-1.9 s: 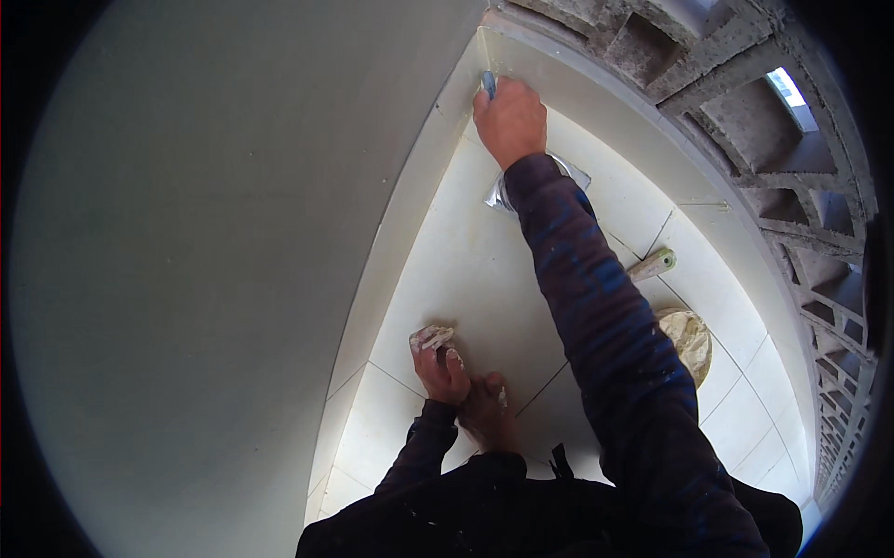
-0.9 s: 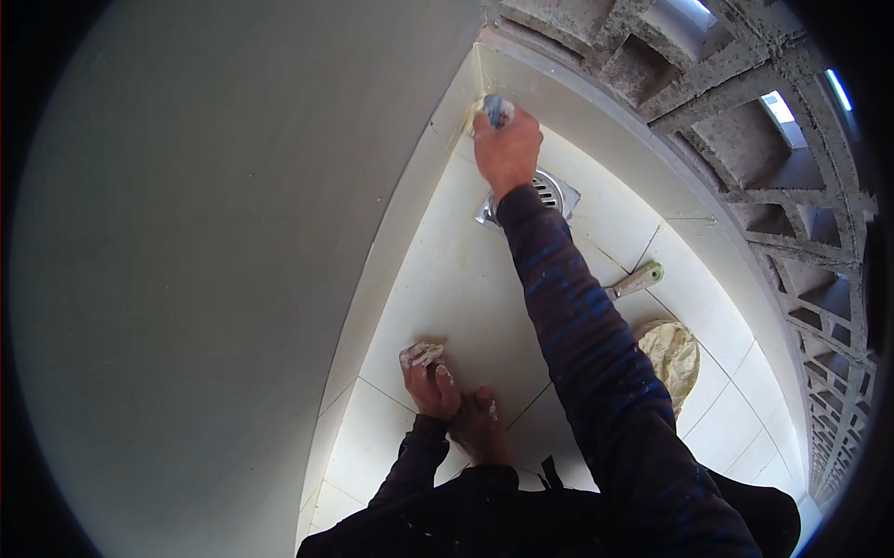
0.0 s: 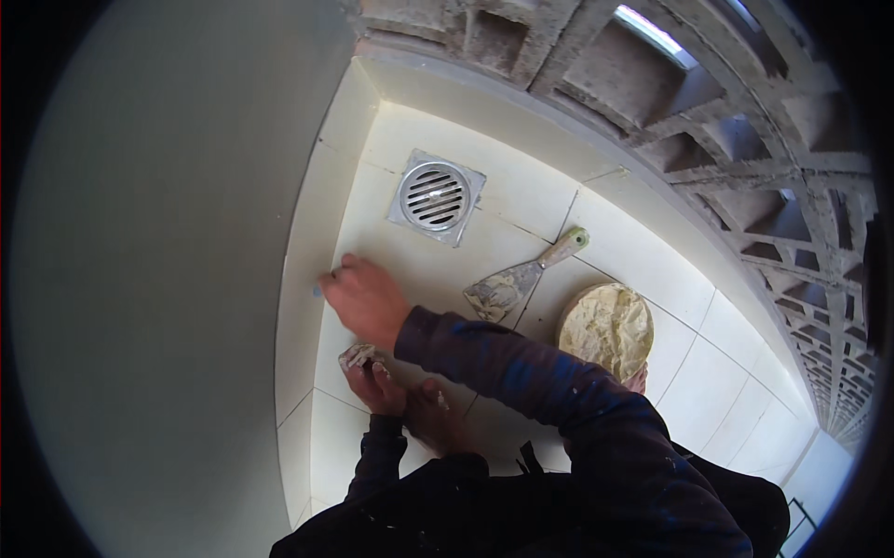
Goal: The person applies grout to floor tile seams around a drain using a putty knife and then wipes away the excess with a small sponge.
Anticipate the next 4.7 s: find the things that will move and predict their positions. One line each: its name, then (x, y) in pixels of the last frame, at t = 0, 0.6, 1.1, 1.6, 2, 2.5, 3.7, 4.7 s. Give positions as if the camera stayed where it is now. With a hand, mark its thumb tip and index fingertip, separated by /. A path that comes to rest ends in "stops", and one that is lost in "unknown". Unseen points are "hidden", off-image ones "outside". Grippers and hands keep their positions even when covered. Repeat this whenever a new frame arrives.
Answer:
small blue-gray grout spreader: (320, 289) (520, 319) (626, 304) (696, 350) (658, 317) (584, 355) (636, 248) (597, 213)
green-handled putty knife: (527, 275) (527, 275) (549, 273) (489, 292) (365, 397) (377, 442) (383, 453) (383, 453)
left hand: (375, 362)/(375, 358) (466, 343)/(466, 303) (518, 311)/(516, 277) (461, 320)/(450, 283) (372, 415)/(343, 403) (395, 451)/(370, 449) (547, 390)/(542, 367) (544, 384)/(534, 352)
right hand: (343, 294)/(341, 288) (533, 319)/(521, 309) (637, 307)/(628, 301) (706, 361)/(703, 344) (664, 330)/(657, 308) (591, 359)/(584, 344) (640, 260)/(638, 240) (611, 231)/(602, 211)

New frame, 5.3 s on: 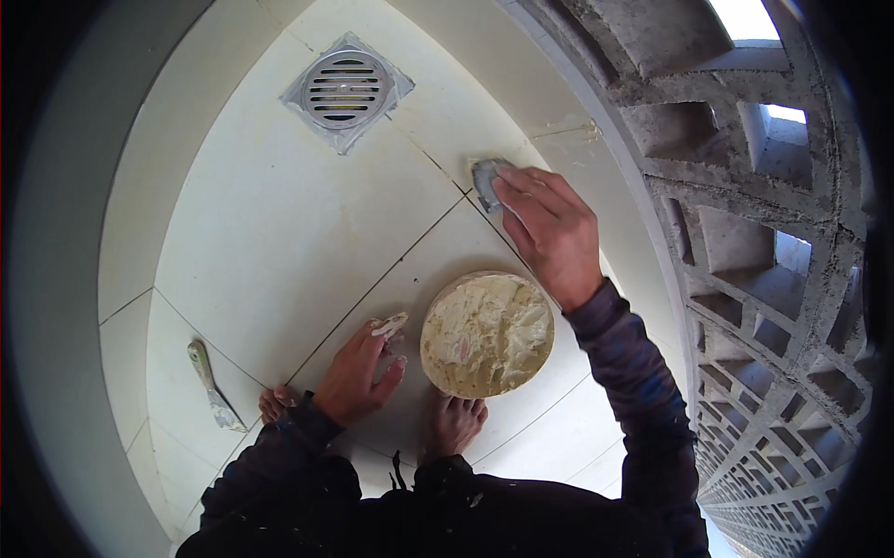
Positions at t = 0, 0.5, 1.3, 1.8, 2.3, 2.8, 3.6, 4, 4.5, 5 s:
small blue-gray grout spreader: (489, 183) (507, 157) (460, 223) (449, 237) (448, 175) (525, 282) (474, 289) (314, 319) (278, 366) (256, 361)
round tub of grout: (486, 335) (486, 335) (474, 341) (393, 355) (329, 359) (313, 359) stops
left hand: (400, 364)/(398, 322) (404, 366)/(400, 325) (413, 365)/(408, 338) (335, 363)/(326, 338) (273, 367)/(262, 349) (258, 377)/(241, 361) (271, 367)/(255, 349) (255, 384)/(242, 367) (239, 357)/(262, 348) (226, 349)/(238, 371)
right hand: (509, 214)/(498, 189) (512, 193)/(508, 166) (488, 249)/(472, 231) (480, 249)/(464, 228) (473, 192)/(447, 164) (547, 293)/(522, 268) (488, 295)/(481, 271) (337, 324)/(322, 309) (308, 386)/(296, 368) (297, 386)/(278, 373)

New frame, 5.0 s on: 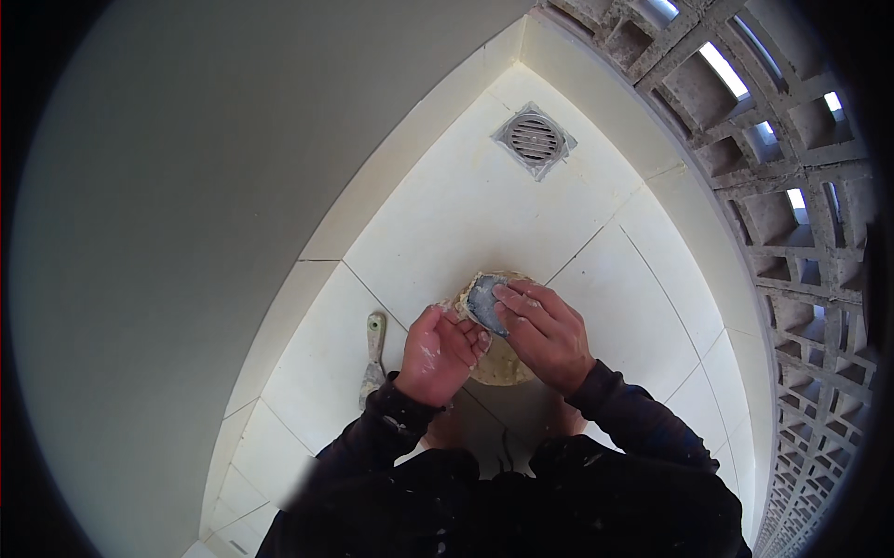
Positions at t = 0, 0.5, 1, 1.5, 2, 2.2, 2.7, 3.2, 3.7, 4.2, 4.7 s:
small blue-gray grout spreader: (485, 303) (597, 275) (613, 273) (611, 277) (607, 279) (601, 277) (576, 273) stops
left hand: (441, 302)/(457, 316) (464, 148)/(460, 140) (470, 125)/(467, 116) (426, 174)/(422, 163) (465, 127)/(464, 115) (437, 159)/(440, 139) (366, 256)/(370, 228) (432, 176)/(434, 154) (414, 196)/(418, 177) (399, 220)/(403, 196) (381, 267)/(383, 243)
right hand: (514, 326)/(507, 309) (603, 298)/(610, 274) (620, 298)/(629, 272) (617, 300)/(626, 273) (615, 303)/(623, 276) (609, 300)/(616, 273) (587, 292)/(590, 267) (586, 290)/(588, 268) (592, 288)/(594, 268) (587, 291)/(587, 269) (587, 285)/(586, 264)

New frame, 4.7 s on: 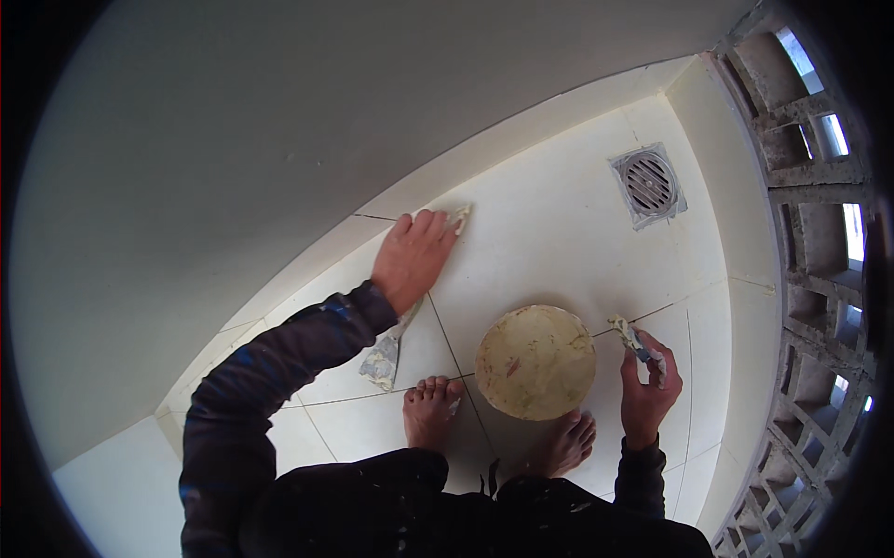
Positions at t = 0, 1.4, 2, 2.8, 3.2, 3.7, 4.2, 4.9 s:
small blue-gray grout spreader: (629, 339) (606, 302) (631, 121) (424, 225) (395, 304) (642, 159) (666, 109) (552, 228)
left hand: (437, 243)/(449, 219) (475, 236)/(487, 205) (432, 280)/(430, 253) (366, 315)/(358, 280) (356, 327)/(377, 285) (388, 348)/(403, 332) (375, 342)/(388, 329) (443, 341)/(447, 310)
right hand: (630, 356)/(641, 336) (615, 321)/(623, 299) (628, 123)/(643, 130) (419, 234)/(431, 224) (415, 299)/(396, 279) (650, 166)/(645, 160) (666, 106)/(667, 110) (570, 238)/(568, 230)

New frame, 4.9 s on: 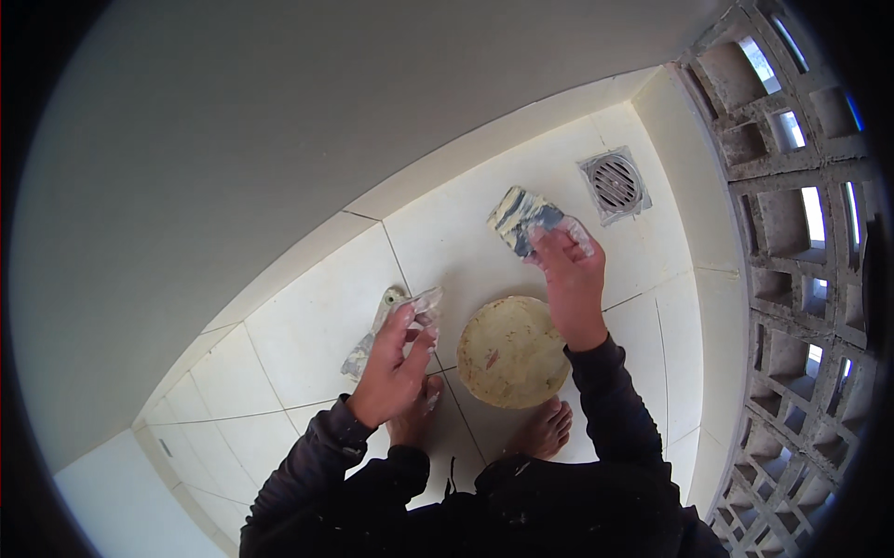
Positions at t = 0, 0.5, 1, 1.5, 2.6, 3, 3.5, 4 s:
small blue-gray grout spreader: (525, 222) (471, 312) (517, 296) (539, 314) (388, 285) (397, 231) (396, 214) (400, 243)
green-handled putty knife: (374, 332) (374, 332) (374, 332) (374, 332) (374, 332) (374, 332) (374, 332) (355, 338)
left hand: (425, 332)/(428, 303) (418, 303)/(447, 297) (406, 269)/(415, 260) (394, 247)/(394, 233) (357, 380)/(361, 357) (343, 387)/(344, 371) (345, 383)/(345, 365) (365, 375)/(361, 358)
right hand: (542, 230)/(540, 223) (494, 332)/(489, 309) (535, 317)/(530, 293) (551, 332)/(550, 309) (405, 285)/(400, 277) (410, 221)/(411, 227) (410, 200)/(408, 206) (414, 234)/(416, 236)

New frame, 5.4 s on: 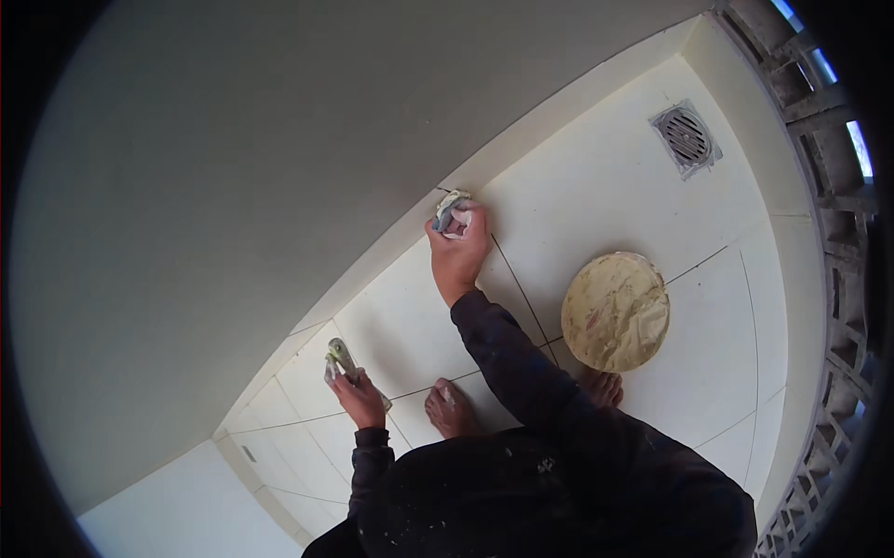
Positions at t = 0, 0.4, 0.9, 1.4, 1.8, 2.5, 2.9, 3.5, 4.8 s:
small blue-gray grout spreader: (451, 212) (477, 214) (622, 312) (626, 338) (606, 352) (601, 333) (481, 218) (481, 207) (482, 210)
green-handled putty knife: (349, 368) (367, 351) (447, 353) (566, 327) (564, 336) (545, 322) (403, 347) (390, 356) (386, 361)
left hand: (364, 369)/(345, 366) (376, 365)/(365, 351) (463, 351)/(459, 321) (573, 342)/(560, 288) (571, 341)/(551, 296) (564, 335)/(541, 289) (447, 349)/(420, 319) (431, 356)/(404, 327) (424, 363)/(402, 335)
right hand: (431, 223)/(453, 212) (459, 226)/(477, 224) (605, 321)/(613, 310) (629, 349)/(629, 342) (602, 359)/(602, 341) (602, 342)/(603, 322) (496, 231)/(490, 218) (499, 221)/(493, 216) (505, 210)/(480, 209)

